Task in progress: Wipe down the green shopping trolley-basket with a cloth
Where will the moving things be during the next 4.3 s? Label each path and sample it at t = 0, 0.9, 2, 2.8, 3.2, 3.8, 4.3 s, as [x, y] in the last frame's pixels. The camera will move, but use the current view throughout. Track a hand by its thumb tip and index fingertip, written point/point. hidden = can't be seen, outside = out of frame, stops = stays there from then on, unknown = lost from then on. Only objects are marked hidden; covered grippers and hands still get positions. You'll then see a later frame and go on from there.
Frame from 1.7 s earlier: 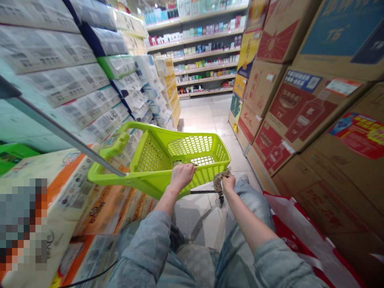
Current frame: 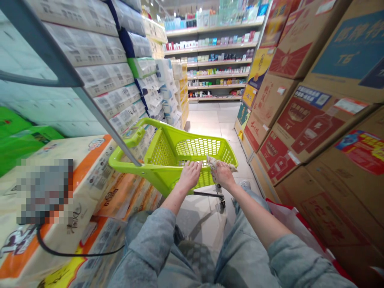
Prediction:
patterned beige cloth: [216, 166] [200, 165] [213, 162] [227, 160] [190, 169] [232, 159] [203, 166]
left hand: [200, 172]/[203, 163] [186, 169]/[182, 168] [183, 165]/[177, 169] [182, 166]/[176, 169] [182, 165]/[177, 168] [185, 164]/[180, 167] [186, 163]/[181, 166]
right hand: [213, 169]/[213, 166] [192, 166]/[194, 167] [204, 162]/[203, 163] [229, 160]/[226, 159] [194, 173]/[190, 168] [231, 161]/[228, 161] [201, 170]/[197, 166]

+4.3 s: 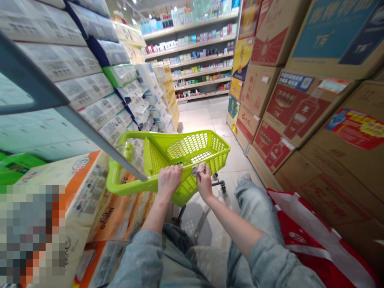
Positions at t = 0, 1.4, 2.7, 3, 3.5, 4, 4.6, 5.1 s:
patterned beige cloth: [199, 169] [208, 173] [209, 170] [204, 172] [203, 172] [203, 183] [198, 180] [201, 186]
right hand: [198, 173]/[194, 170] [211, 171]/[210, 167] [210, 166]/[206, 165] [204, 169]/[204, 169] [202, 173]/[202, 173] [203, 181]/[203, 183] [198, 181]/[196, 182] [204, 188]/[202, 188]

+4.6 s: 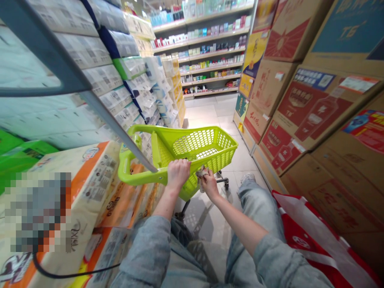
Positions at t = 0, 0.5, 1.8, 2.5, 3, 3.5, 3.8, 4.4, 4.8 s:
patterned beige cloth: [202, 176] [204, 183] [208, 152] [213, 152] [217, 146] [184, 163] [188, 165] [170, 164] [198, 159]
left hand: [190, 162]/[185, 166] [189, 162]/[185, 166] [179, 165]/[175, 169] [180, 166]/[176, 170] [180, 165]/[178, 169] [178, 167]/[179, 168] [165, 170]/[167, 163] [158, 162]/[153, 165] [158, 162]/[153, 166]
right hand: [202, 177]/[199, 178] [207, 185]/[205, 184] [207, 155]/[205, 154] [212, 154]/[208, 153] [216, 149]/[214, 148] [188, 165]/[180, 156] [189, 163]/[184, 161] [173, 169]/[168, 163] [198, 159]/[193, 153]

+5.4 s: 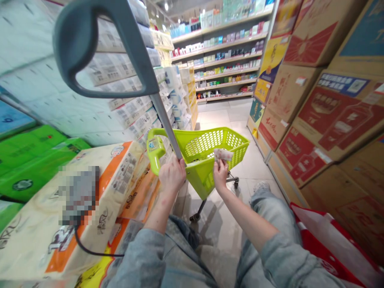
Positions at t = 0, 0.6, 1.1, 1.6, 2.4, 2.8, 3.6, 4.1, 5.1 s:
patterned beige cloth: [222, 157] [205, 169] [207, 175] [206, 186] [201, 181] [203, 187] [203, 187] [196, 172] [181, 168]
left hand: [182, 160]/[176, 162] [183, 158]/[178, 161] [184, 158]/[179, 160] [185, 160]/[181, 162] [175, 163]/[172, 164] [174, 164]/[171, 165] [179, 162]/[176, 161] [181, 165]/[184, 156] [166, 160]/[174, 162]
right hand: [217, 163]/[218, 158] [202, 174]/[201, 168] [209, 178]/[205, 173] [205, 182]/[203, 180] [201, 190]/[198, 183] [202, 192]/[200, 188] [203, 182]/[202, 181] [198, 160]/[195, 164] [184, 163]/[182, 155]

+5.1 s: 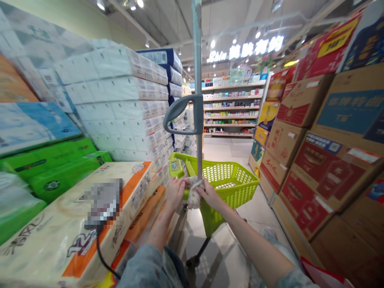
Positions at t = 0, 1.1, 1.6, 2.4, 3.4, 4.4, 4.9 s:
green shopping trolley-basket: [213, 181] [214, 180] [215, 180] [221, 178] [222, 177] [218, 177] [214, 178]
patterned beige cloth: [194, 192] [201, 194] [217, 199] [217, 192] [221, 191] [229, 194] [213, 191]
left hand: [183, 182]/[189, 186] [187, 184]/[191, 187] [193, 184]/[195, 185] [199, 182]/[201, 184] [208, 184]/[210, 186] [212, 187]/[214, 188] [209, 190]/[209, 185]
right hand: [198, 187]/[197, 180] [202, 182]/[203, 185] [221, 190]/[216, 184] [203, 204]/[211, 192] [208, 206]/[218, 194] [226, 202]/[222, 192] [212, 187]/[209, 186]

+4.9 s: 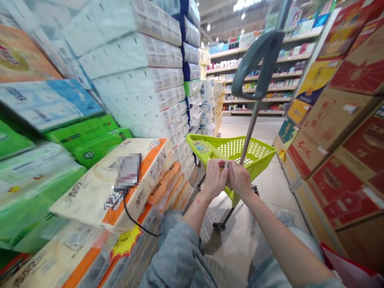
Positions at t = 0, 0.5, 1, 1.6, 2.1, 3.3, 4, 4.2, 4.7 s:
green shopping trolley-basket: [232, 157] [227, 156] [223, 157] [219, 156] [217, 155] stops
patterned beige cloth: [229, 170] [231, 177] [229, 179] [231, 178] [225, 180] [226, 175] [226, 176] [221, 168] [230, 173]
left hand: [225, 168]/[225, 164] [219, 164]/[221, 165] [224, 166]/[223, 168] [215, 161]/[211, 152] [216, 162]/[212, 154] [217, 158]/[212, 154] stops
right hand: [229, 166]/[225, 165] [233, 168]/[228, 169] [227, 163]/[229, 171] [228, 165]/[231, 172] [224, 165]/[228, 170] [225, 158]/[228, 166] [223, 158]/[225, 165] [220, 160]/[223, 162] [230, 161]/[234, 167]

